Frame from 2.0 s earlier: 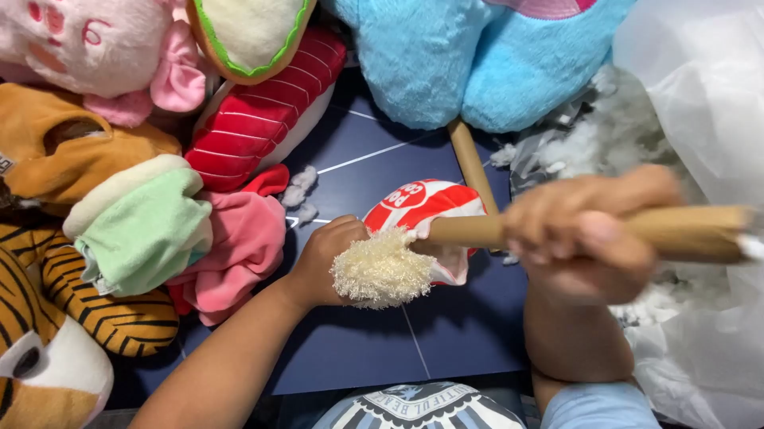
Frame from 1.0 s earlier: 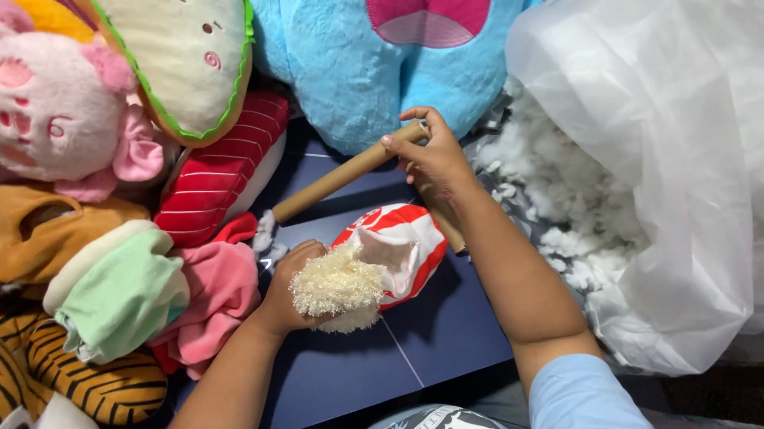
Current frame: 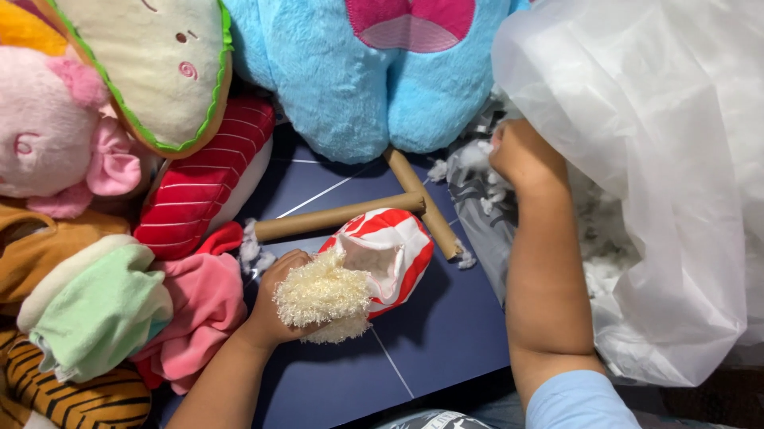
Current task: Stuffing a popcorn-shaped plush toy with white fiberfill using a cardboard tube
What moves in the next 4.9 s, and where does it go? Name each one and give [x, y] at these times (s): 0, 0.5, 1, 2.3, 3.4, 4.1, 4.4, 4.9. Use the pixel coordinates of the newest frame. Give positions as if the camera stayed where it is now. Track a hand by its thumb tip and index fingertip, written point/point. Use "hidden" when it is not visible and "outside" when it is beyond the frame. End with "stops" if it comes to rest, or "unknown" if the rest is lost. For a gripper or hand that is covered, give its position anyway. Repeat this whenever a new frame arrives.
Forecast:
popcorn-shaped plush toy: [356, 272] [354, 271] [356, 266] [339, 270] [353, 291] [345, 271] [351, 264] [374, 325]
clump of white fiberfill: [475, 157] [458, 163] [425, 141] [333, 222] [319, 235] [322, 226] [346, 259] [385, 313]
left hand: [336, 311]/[305, 288] [337, 309]/[307, 284] [333, 313]/[312, 273] [335, 287]/[311, 247] [333, 300]/[334, 266] [325, 278]/[306, 240] [327, 282]/[318, 250] [310, 306]/[324, 285]
right hand: [501, 148]/[499, 151] [460, 169]/[466, 142] [456, 150]/[447, 144] [368, 276]/[368, 274] [312, 264]/[305, 197] [361, 249]/[324, 224] [377, 272]/[365, 271] [352, 198]/[349, 196]

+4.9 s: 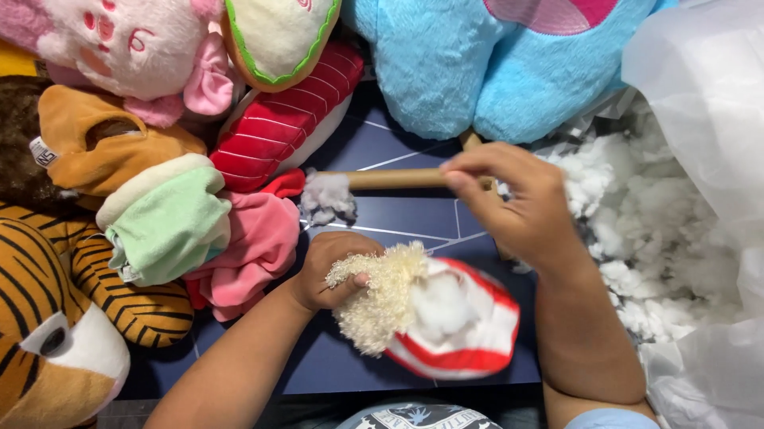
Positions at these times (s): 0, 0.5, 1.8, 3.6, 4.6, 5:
popcorn-shaped plush toy: [427, 312] [415, 326] [385, 259] [407, 260] [398, 262] [415, 248]
brown cardboard tube: [412, 179] [412, 179] [412, 179] [657, 250] [487, 231] [545, 186]
clump of white fiberfill: [442, 304] [427, 313] hidden hidden hidden hidden
left hand: [370, 277]/[382, 259] [369, 277]/[379, 258] [350, 235]/[348, 220] [357, 252]/[357, 228] [358, 232]/[356, 228] [385, 263]/[367, 214]
right hand: [444, 178]/[441, 175] [354, 239]/[345, 221] [397, 270]/[402, 254] [643, 251]/[688, 244] [470, 228]/[496, 236] [524, 169]/[556, 175]

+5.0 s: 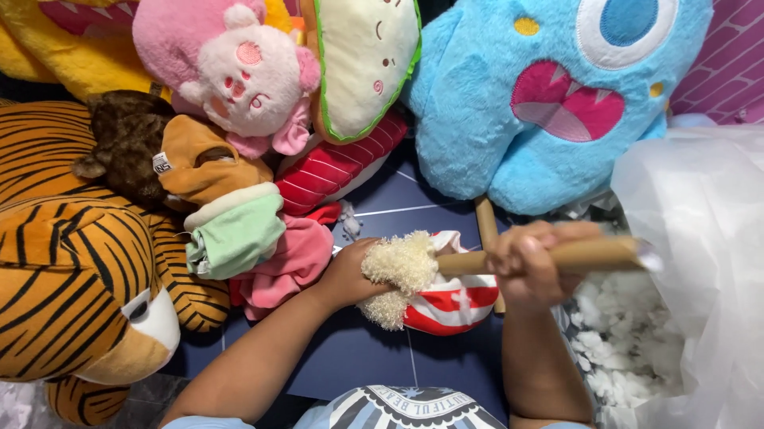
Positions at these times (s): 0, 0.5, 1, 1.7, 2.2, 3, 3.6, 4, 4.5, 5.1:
popcorn-shaped plush toy: [427, 284] [422, 276] [421, 271] [413, 274] [418, 270] [418, 270] [412, 269] [409, 270] [414, 263] [414, 265]
brown cardboard tube: [537, 259] [552, 308] [580, 287] [492, 245] [526, 290] [526, 276] [480, 244] [476, 244] [500, 262] [487, 247]
left hand: [401, 291]/[392, 248] [389, 277]/[389, 254] [386, 264]/[384, 255] [392, 273]/[388, 263] [389, 266]/[382, 259] [388, 264]/[384, 256] [395, 266]/[389, 256] [395, 269]/[388, 261] [389, 258]/[386, 251] [392, 264]/[390, 253]
right hand: [525, 243]/[546, 252] [516, 294]/[543, 296] [565, 264]/[592, 280] [469, 241]/[486, 248] [484, 276]/[504, 283] [492, 260]/[512, 270] [456, 243]/[475, 247] [442, 249]/[461, 254] [462, 252]/[482, 260] [467, 243]/[485, 251]

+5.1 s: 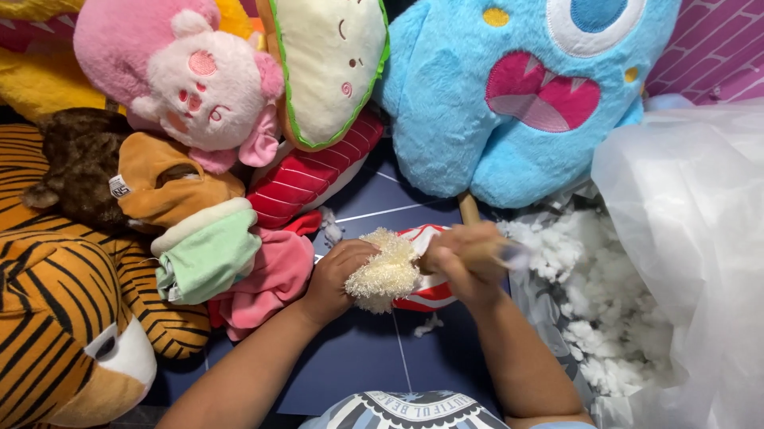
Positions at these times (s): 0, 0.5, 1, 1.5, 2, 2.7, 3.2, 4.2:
popcorn-shaped plush toy: [401, 271] [397, 271] [405, 267] [402, 261] [409, 243] [415, 273] [406, 278] [401, 284]
brown cardboard tube: [472, 256] [479, 260] [514, 299] [500, 231] [539, 269] [575, 282] [534, 281] [494, 273]
left hand: [378, 272]/[376, 260] [379, 272]/[376, 263] [376, 269]/[373, 259] [396, 300]/[363, 222] [378, 257]/[343, 214] [389, 284]/[368, 240] [385, 289]/[368, 249] [375, 277]/[374, 260]
right hand: [452, 249]/[470, 257] [445, 256]/[462, 262] [467, 273]/[490, 281] [481, 219]/[500, 225] [508, 244]/[527, 255] [620, 274]/[589, 277] [545, 271]/[530, 274] [471, 269]/[481, 276]

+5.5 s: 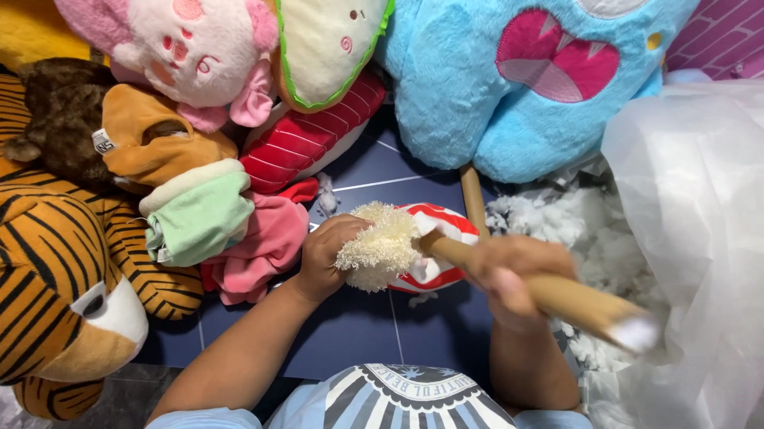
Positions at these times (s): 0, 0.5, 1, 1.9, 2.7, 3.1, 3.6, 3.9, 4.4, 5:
popcorn-shaped plush toy: [403, 248] [390, 246] [387, 252] [398, 245] [389, 250] [377, 256] [380, 225] [375, 236] [371, 222] [346, 205]
brown cardboard tube: [531, 286] [466, 247] [462, 238] [523, 269] [460, 218] stops
clump of white fiberfill: [531, 219] [531, 219] [531, 219] [531, 219] [531, 219] [531, 219] [531, 219] [531, 219] [531, 219] [519, 203]
left hand: [364, 258]/[369, 235] [364, 247]/[363, 231] [371, 263]/[372, 241] [360, 258]/[361, 236] [339, 242]/[337, 218] [341, 230]/[343, 210] [357, 242]/[330, 177] [353, 240]/[331, 180] [321, 244]/[314, 200] [313, 239]/[314, 198]
right hand: [498, 271]/[512, 281] [438, 238]/[450, 252] [423, 241]/[440, 254] [490, 249]/[502, 258] [449, 244]/[438, 192] [410, 279]/[406, 279] [408, 279]/[414, 263] [407, 271]/[386, 253] [414, 251]/[404, 224] [518, 214]/[520, 194]

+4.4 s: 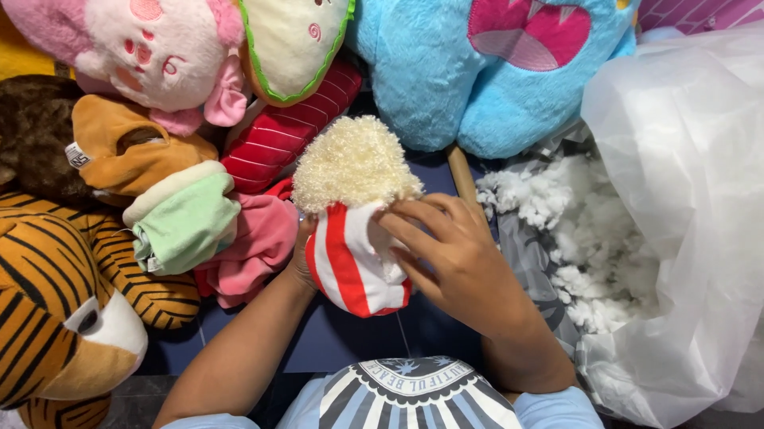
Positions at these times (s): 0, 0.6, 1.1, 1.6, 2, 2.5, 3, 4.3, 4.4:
popcorn-shaped plush toy: [358, 217] [333, 202] [338, 198] [369, 216] [357, 205] [342, 197] [349, 199] [367, 225] [360, 216]
brown cardboard tube: [436, 205] [436, 205] [436, 205] [436, 205] [436, 205] [436, 205] [561, 199] [498, 254] [525, 267]
clump of white fiberfill: [525, 194] [504, 184] [407, 194] [427, 187] [388, 188] [366, 187] [373, 183] hidden hidden
left hand: [312, 245]/[301, 200] [303, 240]/[301, 199] [306, 244]/[306, 207] [311, 248]/[314, 213] [315, 246]/[321, 215] [317, 246]/[327, 220] [306, 247]/[321, 223] [308, 245]/[330, 230] [307, 245]/[330, 232]
right hand: [400, 241]/[387, 216] [504, 194]/[505, 174] [410, 225]/[410, 210] [386, 216]/[367, 205] [407, 226]/[404, 191] [418, 201]/[430, 165] [551, 196]/[552, 181] [546, 268]/[547, 274] [571, 291]/[574, 294]

